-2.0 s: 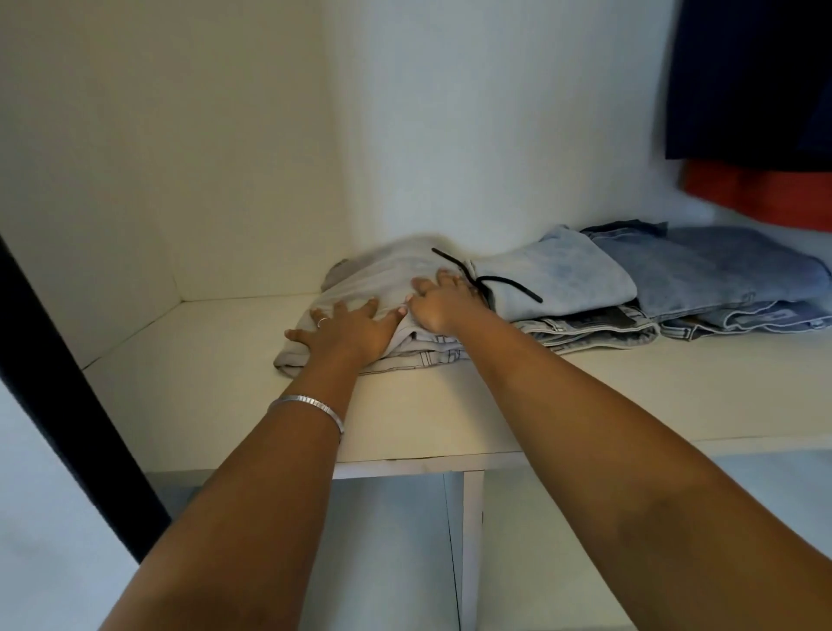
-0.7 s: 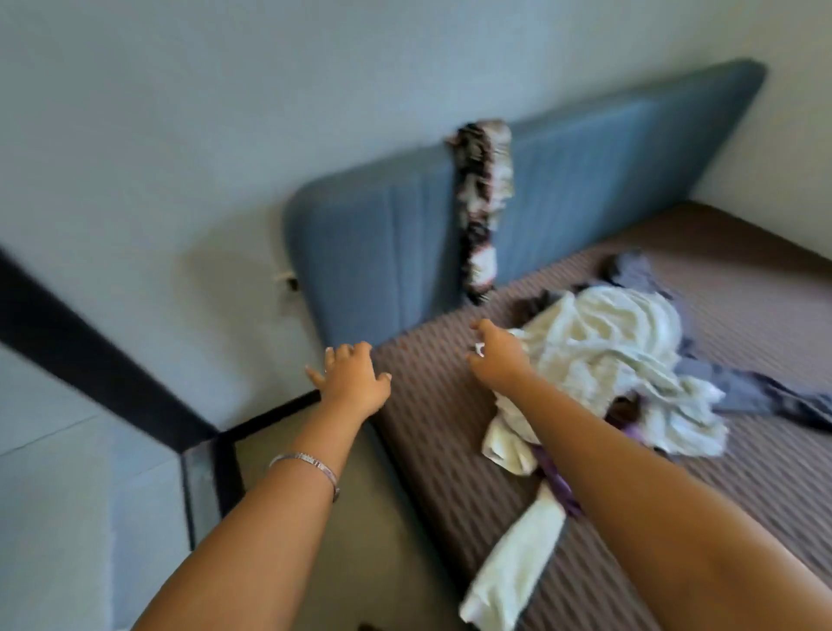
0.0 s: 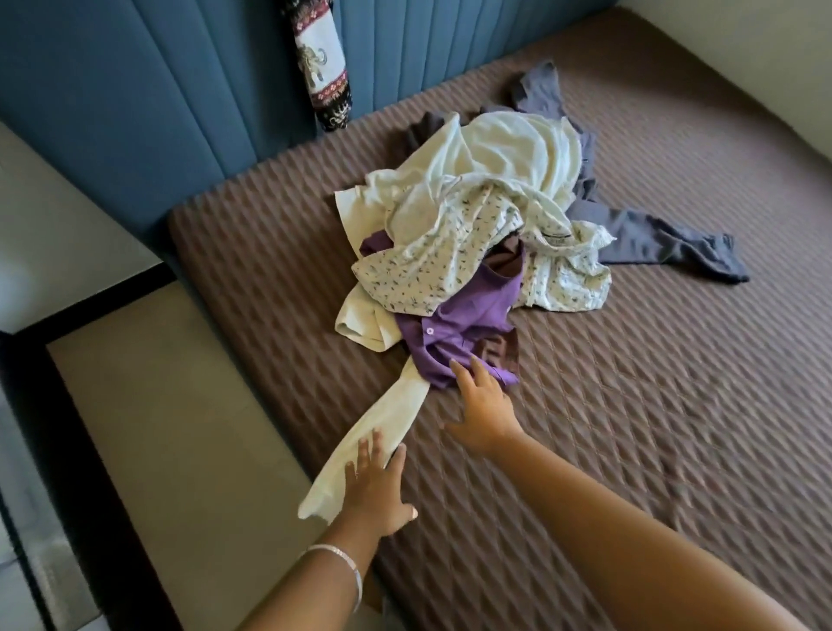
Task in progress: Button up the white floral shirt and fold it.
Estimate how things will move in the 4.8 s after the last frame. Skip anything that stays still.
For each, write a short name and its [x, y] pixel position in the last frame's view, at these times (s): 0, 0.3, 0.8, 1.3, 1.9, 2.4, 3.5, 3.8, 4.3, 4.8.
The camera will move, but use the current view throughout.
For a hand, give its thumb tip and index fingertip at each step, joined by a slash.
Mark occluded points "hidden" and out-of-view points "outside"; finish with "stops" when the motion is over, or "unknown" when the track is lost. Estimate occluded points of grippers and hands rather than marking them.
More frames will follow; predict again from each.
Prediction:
white floral shirt: [474, 247] [474, 247] [443, 222] [502, 261] [771, 454] [801, 528] outside outside outside outside
purple shirt: [462, 325] [446, 325] [447, 329] [453, 327] [591, 411] stops
cream long-sleeved garment: [474, 163] [474, 163] [468, 164] [500, 177] [553, 221] stops
left hand: [417, 501]/[400, 434] [428, 407]/[394, 344] [409, 359]/[396, 327] [395, 340]/[383, 314] [498, 447]/[476, 437] [574, 497]/[572, 480] [610, 478]/[606, 466] [482, 582]/[474, 565] [621, 504]/[614, 477] [622, 503]/[640, 474]
right hand: [445, 423]/[455, 356] [442, 335]/[423, 290] [419, 286]/[407, 232] [414, 292]/[418, 246] [571, 399]/[566, 379] [623, 491]/[594, 463] [678, 454]/[667, 420] [726, 468]/[697, 410] [714, 437]/[711, 422] [678, 449]/[640, 428]

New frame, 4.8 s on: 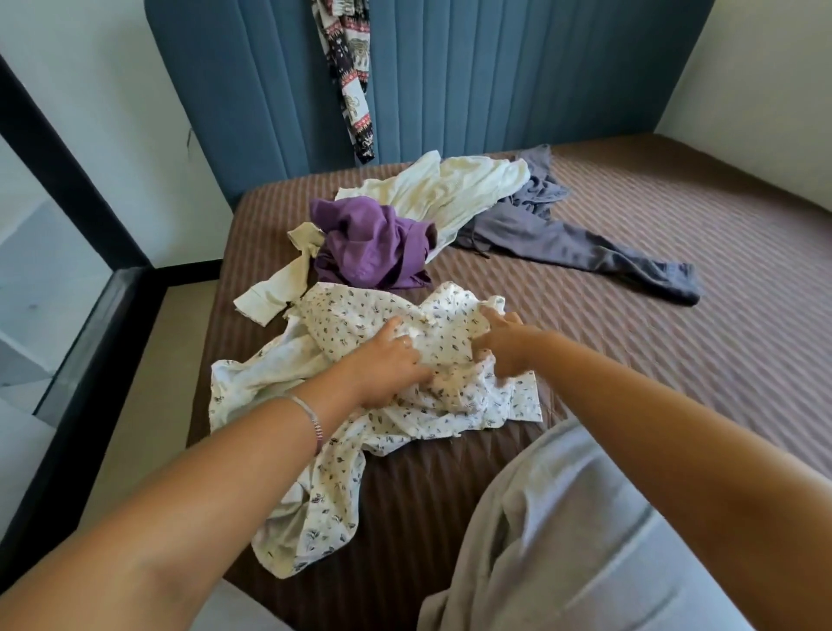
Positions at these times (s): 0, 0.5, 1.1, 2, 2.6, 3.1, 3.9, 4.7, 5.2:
white floral shirt: [370, 390] [374, 356] [367, 365] [400, 369] [340, 207] [292, 33] [360, 404] [347, 391] [346, 392]
left hand: [395, 380]/[434, 373] [301, 284]/[292, 259] [488, 372]/[498, 347] [448, 253]/[466, 249] outside outside [321, 344]/[331, 343] [325, 366]/[321, 354] [318, 370]/[324, 363]
right hand: [499, 380]/[470, 354] [485, 241]/[487, 208] [523, 329]/[520, 335] [481, 262]/[487, 258] outside outside [367, 335]/[343, 332] [351, 345]/[346, 348] [348, 357]/[353, 351]

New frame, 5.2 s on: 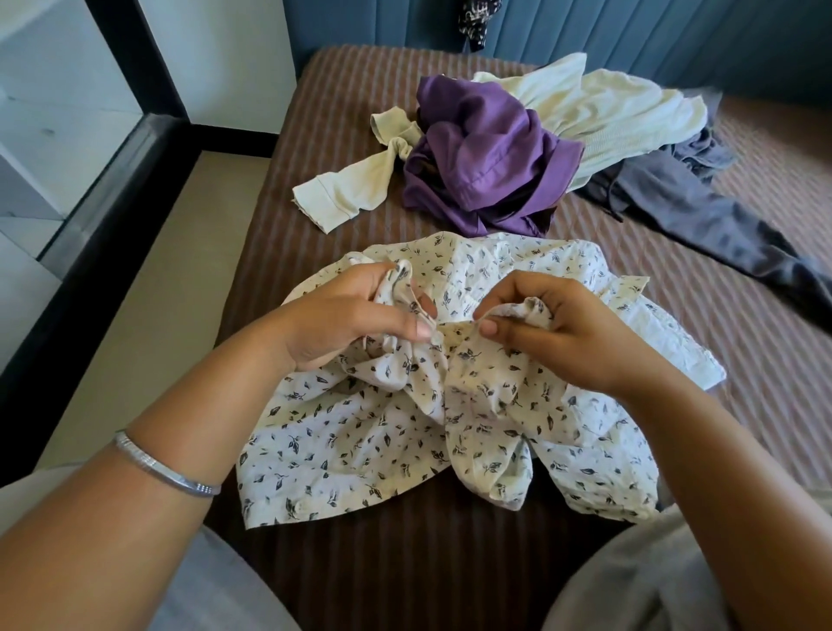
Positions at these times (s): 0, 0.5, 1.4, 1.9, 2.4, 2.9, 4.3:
left hand: [433, 337]/[429, 320] [446, 330]/[446, 296] [463, 330]/[454, 302] [468, 338]/[455, 304] [475, 351]/[463, 303] [460, 333]/[447, 308] [453, 329]/[457, 326]
right hand: [478, 327]/[483, 319] [488, 335]/[497, 325] [460, 339]/[495, 312] [458, 354]/[472, 332] [483, 336]/[474, 322] [464, 338]/[480, 304] [458, 326]/[476, 311]

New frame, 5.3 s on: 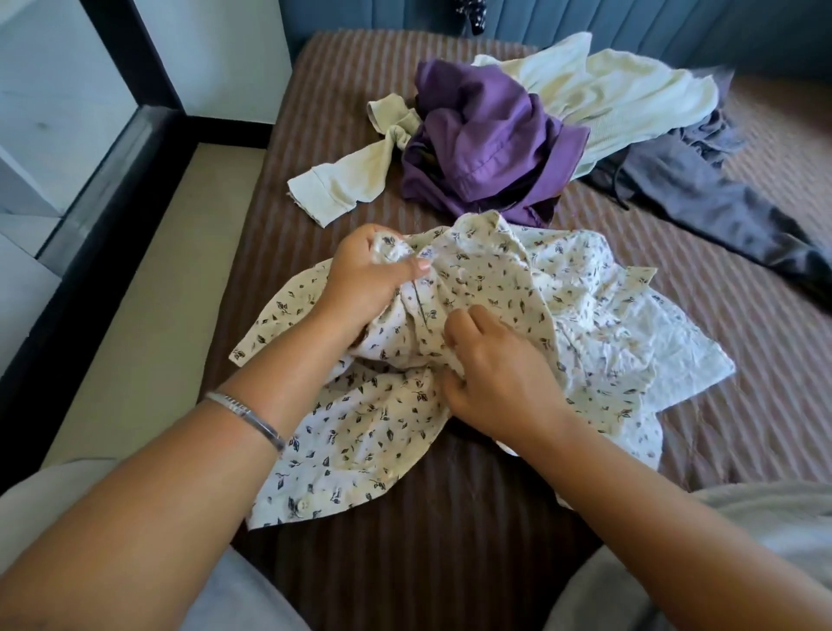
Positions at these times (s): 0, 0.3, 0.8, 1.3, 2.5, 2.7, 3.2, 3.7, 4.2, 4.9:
white floral shirt: [462, 351] [463, 357] [466, 356] [471, 355] [473, 358] [471, 360] [471, 360] [471, 354] [478, 341] [465, 356]
left hand: [432, 259]/[403, 243] [434, 237]/[415, 213] [438, 343]/[430, 348] [467, 362]/[457, 361] [466, 354]/[469, 340] [461, 347]/[462, 336] [453, 334]/[426, 312] [440, 284]/[419, 276] [465, 280]/[458, 244] [460, 466]/[462, 435]
right hand: [446, 375]/[455, 348] [460, 356]/[466, 342] [485, 343]/[493, 357] [488, 352]/[506, 365] [494, 335]/[474, 338] [470, 349]/[473, 349] [459, 344]/[463, 345] [455, 355]/[491, 334] [489, 330]/[506, 340] [508, 431]/[527, 415]

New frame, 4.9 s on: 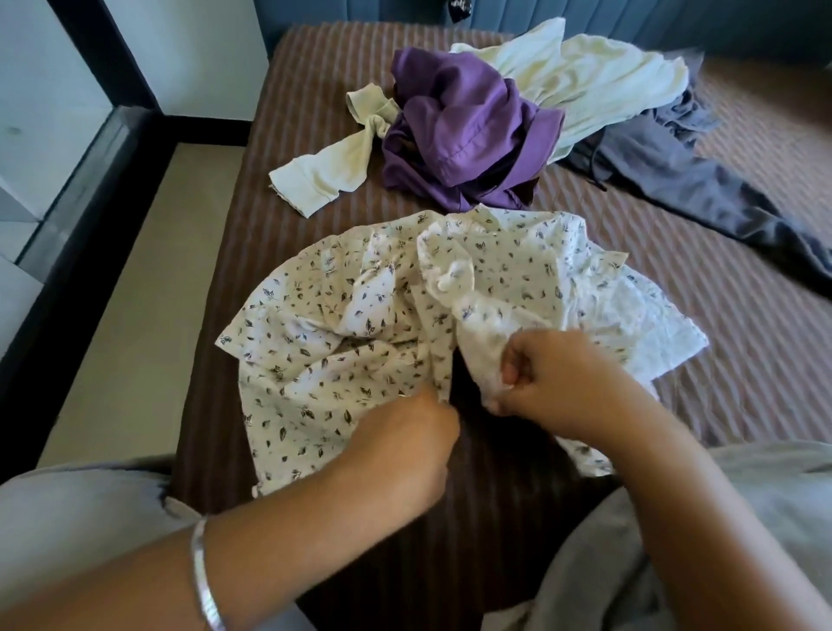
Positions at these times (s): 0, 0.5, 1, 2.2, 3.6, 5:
white floral shirt: [449, 332] [452, 332] [453, 321] [455, 331] [452, 327] [466, 282]
left hand: [448, 438]/[450, 409] [440, 362]/[434, 347] [444, 333]/[448, 334] [455, 362]/[432, 340] [451, 336]/[415, 327] [458, 204]/[452, 187]
right hand: [492, 401]/[510, 384] [460, 354]/[476, 360] [549, 276]/[547, 296] [471, 362]/[491, 363] [464, 346]/[488, 342] [558, 353]/[563, 356]

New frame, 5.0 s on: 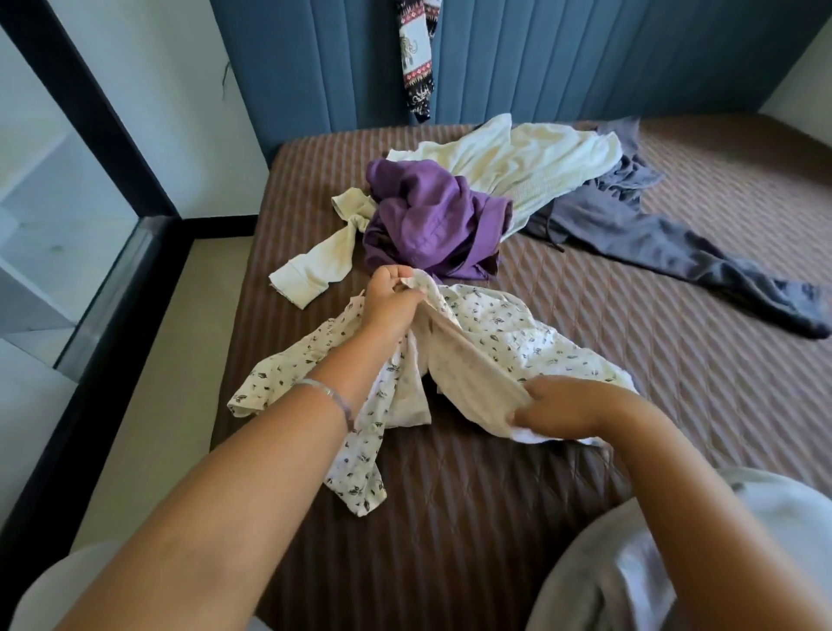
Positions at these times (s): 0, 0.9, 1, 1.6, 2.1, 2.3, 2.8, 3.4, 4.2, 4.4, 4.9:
white floral shirt: [435, 358] [435, 383] [434, 385] [422, 392] [414, 411] [432, 460] [419, 459] [426, 449] [426, 461] stops
left hand: [423, 291]/[416, 278] [429, 404]/[414, 377] [400, 408]/[392, 386] [326, 481]/[337, 447] [371, 529]/[381, 523] [355, 609]/[351, 616] [364, 399]/[397, 365] [373, 391]/[381, 389] [384, 430]/[395, 426] [390, 425]/[407, 423] [413, 427]/[418, 423]
right hand: [517, 414]/[526, 415] [493, 466]/[488, 398] [485, 470]/[489, 446] [473, 467]/[464, 431] [504, 443]/[504, 446] outside/[474, 605] [396, 401]/[402, 400] [424, 393]/[439, 388] [433, 416]/[419, 415] [447, 407]/[428, 400] [416, 427]/[413, 420]

